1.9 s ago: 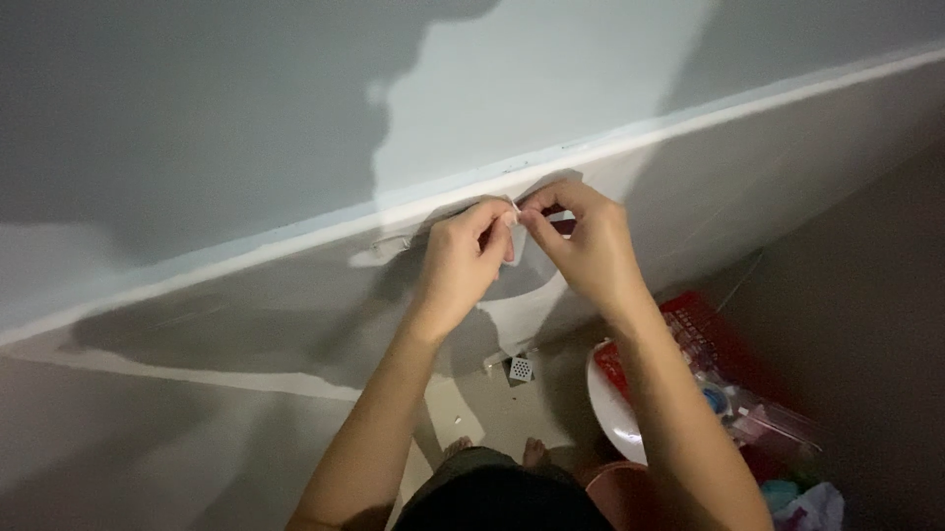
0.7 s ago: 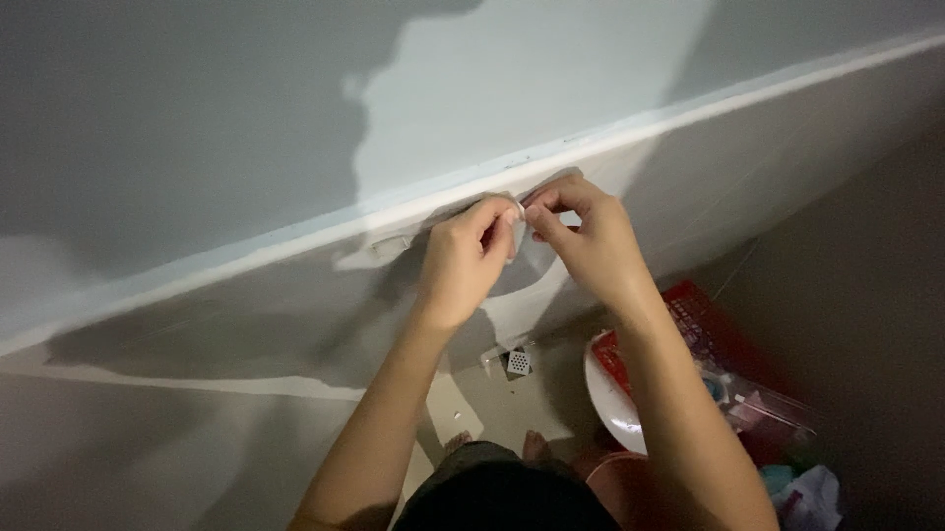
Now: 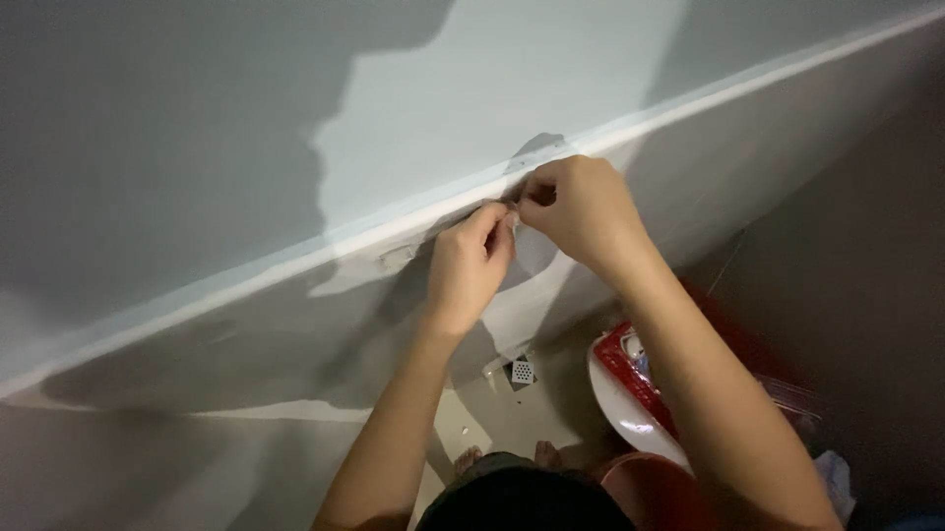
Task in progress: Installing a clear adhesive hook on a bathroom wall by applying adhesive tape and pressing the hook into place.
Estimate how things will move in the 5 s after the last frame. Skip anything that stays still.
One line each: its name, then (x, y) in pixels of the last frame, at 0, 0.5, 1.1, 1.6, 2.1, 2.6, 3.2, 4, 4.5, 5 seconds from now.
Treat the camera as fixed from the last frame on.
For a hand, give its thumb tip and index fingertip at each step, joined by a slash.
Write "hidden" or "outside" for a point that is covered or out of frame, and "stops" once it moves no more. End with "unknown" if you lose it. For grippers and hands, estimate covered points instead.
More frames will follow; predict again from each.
small clear adhesive piece: (512, 218) (514, 214) (518, 212) (529, 217) (516, 214) (514, 212) (533, 214) (521, 207) (517, 207) (510, 212)
white tape backing square: (515, 209) (516, 205) (524, 207) (533, 208) (527, 213) (551, 206) hidden hidden (561, 247) (549, 269)
right hand: (525, 210)/(534, 208) (529, 203)/(538, 206) (540, 206)/(543, 207) (543, 201)/(548, 202) (541, 207)/(539, 215) (573, 200)/(563, 208) (570, 207)/(563, 203) (509, 265)/(515, 223) (532, 217)/(525, 201) (514, 242)/(510, 223)

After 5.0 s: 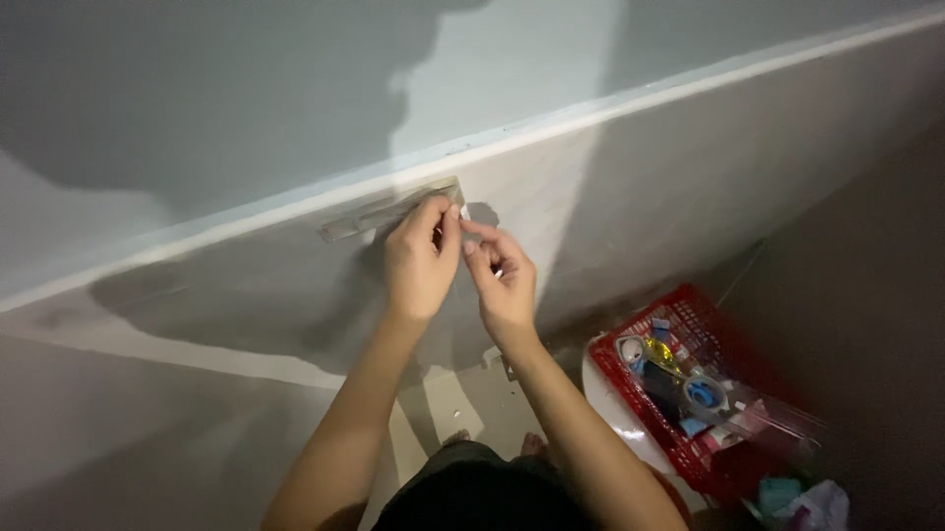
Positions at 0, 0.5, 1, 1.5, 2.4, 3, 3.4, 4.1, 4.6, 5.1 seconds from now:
white tape backing square: (499, 273) (515, 242) (528, 241) (527, 241) (526, 239) (525, 244) (526, 243) (531, 241) (534, 240) hidden
left hand: (454, 209)/(451, 209) (467, 210)/(464, 213) (476, 210)/(471, 218) (477, 216)/(471, 219) (472, 214)/(469, 221) (475, 214)/(469, 216) (475, 215)/(471, 215) (476, 217)/(473, 220) (473, 216)/(469, 220) (469, 220)/(464, 223)
right hand: (466, 243)/(466, 224) (482, 216)/(483, 214) (494, 216)/(489, 215) (486, 218)/(486, 218) (487, 219)/(484, 217) (489, 222)/(489, 216) (493, 222)/(492, 219) (487, 220)/(492, 218) (501, 218)/(499, 220) (501, 216)/(498, 227)

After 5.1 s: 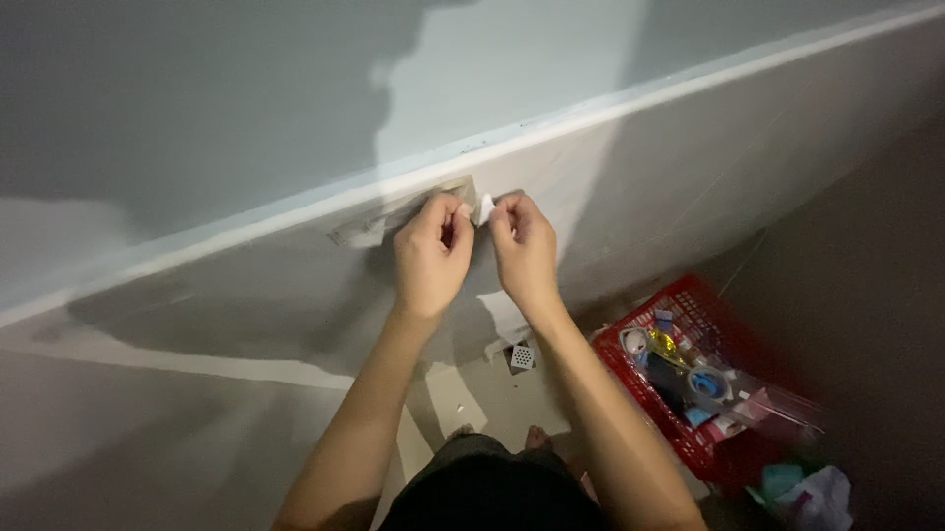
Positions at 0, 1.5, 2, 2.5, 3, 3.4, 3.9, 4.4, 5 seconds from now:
small clear adhesive piece: (470, 212) (466, 210) (468, 220) (474, 209) (485, 202) (494, 206) (500, 203) stops
white tape backing square: hidden hidden hidden hidden (513, 229) (524, 227) (527, 235) (532, 227) (530, 240)
white tape backing scrap: (486, 208) (487, 243) hidden hidden hidden hidden hidden hidden hidden
left hand: (464, 210)/(459, 214) (462, 212)/(454, 215) (458, 211)/(452, 217) (469, 208)/(460, 212) (477, 191)/(481, 156) (494, 179)/(487, 178) (500, 178)/(491, 176) stops
right hand: (497, 206)/(494, 217) (486, 219)/(468, 200) (500, 233)/(484, 239) (474, 233)/(485, 201) (476, 223)/(482, 205) (490, 219)/(494, 199) (493, 219)/(496, 221) (497, 213)/(500, 198) (498, 225)/(518, 200)

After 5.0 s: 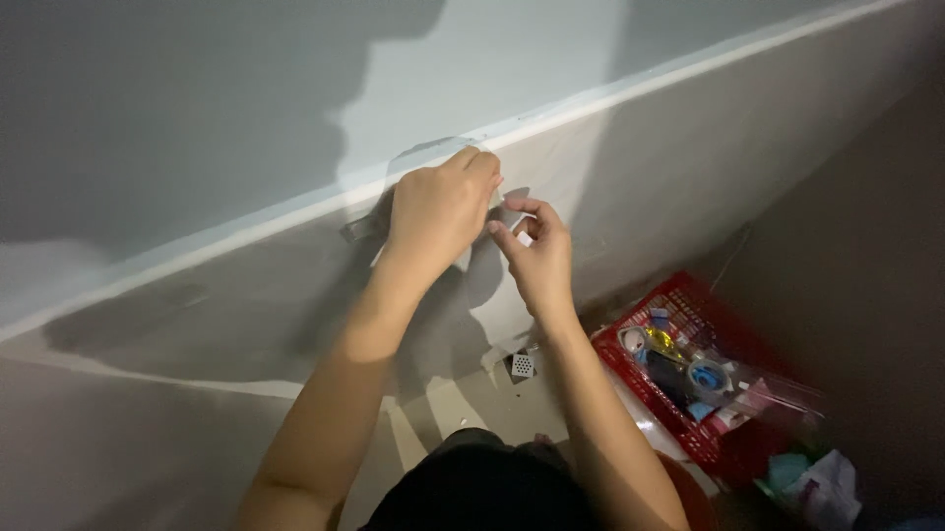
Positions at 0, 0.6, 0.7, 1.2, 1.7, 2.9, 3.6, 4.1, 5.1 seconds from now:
left hand: (496, 178)/(487, 178) (498, 184)/(487, 180) (498, 181)/(485, 180) (499, 178)/(486, 179) (496, 175)/(483, 176) (469, 273)/(462, 261) (507, 270)/(472, 201) (514, 274)/(474, 209) (477, 232)/(463, 187)
right hand: (493, 225)/(511, 201) (482, 223)/(487, 203) (483, 222)/(489, 202) (485, 225)/(503, 204) (477, 228)/(490, 204) (486, 234)/(485, 199) (479, 239)/(496, 185) (482, 251)/(493, 193) (467, 163)/(485, 184)

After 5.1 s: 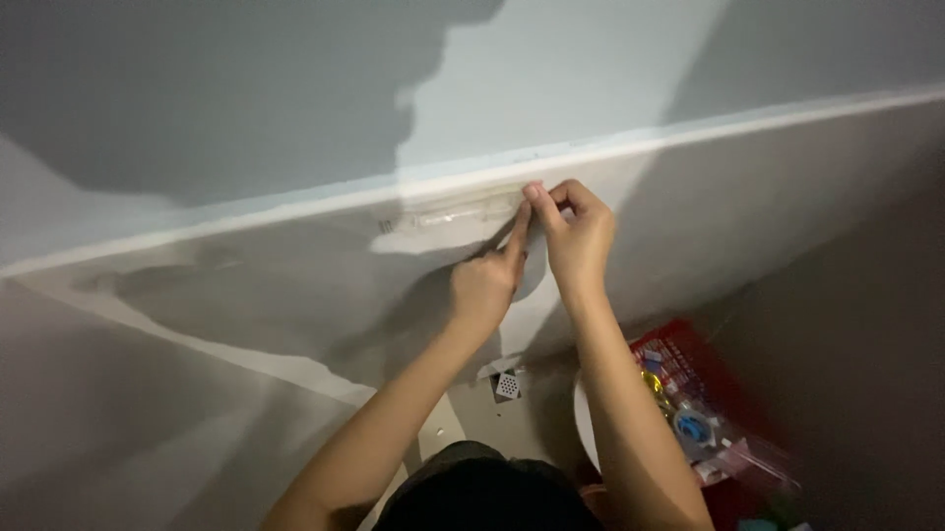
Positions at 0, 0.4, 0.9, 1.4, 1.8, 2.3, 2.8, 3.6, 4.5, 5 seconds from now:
white tape backing square: hidden (567, 224) (563, 236) (560, 247) (558, 255) (555, 257) (575, 243) hidden hidden (554, 248)
left hand: (520, 249)/(520, 205) (518, 267)/(515, 219) (520, 257)/(524, 208) (517, 303)/(521, 243) (506, 283)/(510, 235) (506, 294)/(509, 246) (509, 291)/(521, 238) (520, 290)/(499, 238) (510, 279)/(495, 231) (521, 300)/(511, 279)
right hand: (531, 184)/(542, 205) (527, 198)/(531, 215) (530, 193)/(537, 211) (527, 208)/(542, 221) (528, 239)/(543, 242) (521, 240)/(539, 248) (535, 221)/(545, 237) (533, 221)/(545, 209) (520, 219)/(538, 219) (523, 228)/(552, 231)

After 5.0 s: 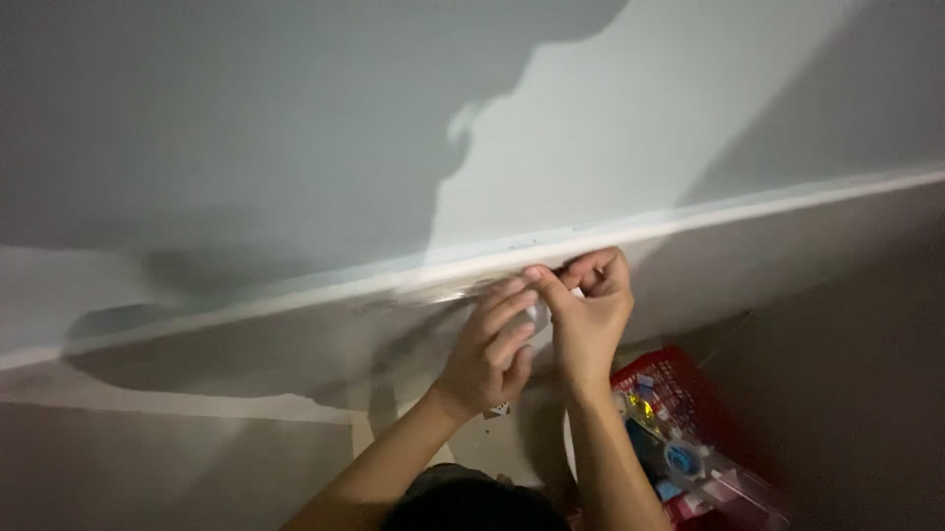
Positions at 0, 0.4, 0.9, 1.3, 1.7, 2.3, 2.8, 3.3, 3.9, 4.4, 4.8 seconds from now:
white tape backing square: (576, 292) (577, 289) (579, 285) (581, 282) (583, 279) (591, 272) (583, 272) (583, 271) hidden hidden hidden
left hand: (535, 341)/(529, 325) (531, 250)/(473, 232) (547, 257)/(492, 236) (547, 248)/(504, 232) (552, 263)/(526, 220) (543, 256)/(552, 234) (541, 253)/(538, 226) (530, 302)/(511, 271) (534, 245)/(558, 277) (549, 249)/(562, 265) (542, 245)/(560, 260)
right hand: (544, 267)/(576, 274) (552, 259)/(563, 264) (537, 270)/(568, 274) (536, 266)/(565, 270) (547, 254)/(577, 262) (560, 243)/(584, 256) (557, 244)/(586, 250) (607, 242)/(586, 261) (538, 229)/(557, 238) (551, 232)/(573, 244) (553, 227)/(581, 238)

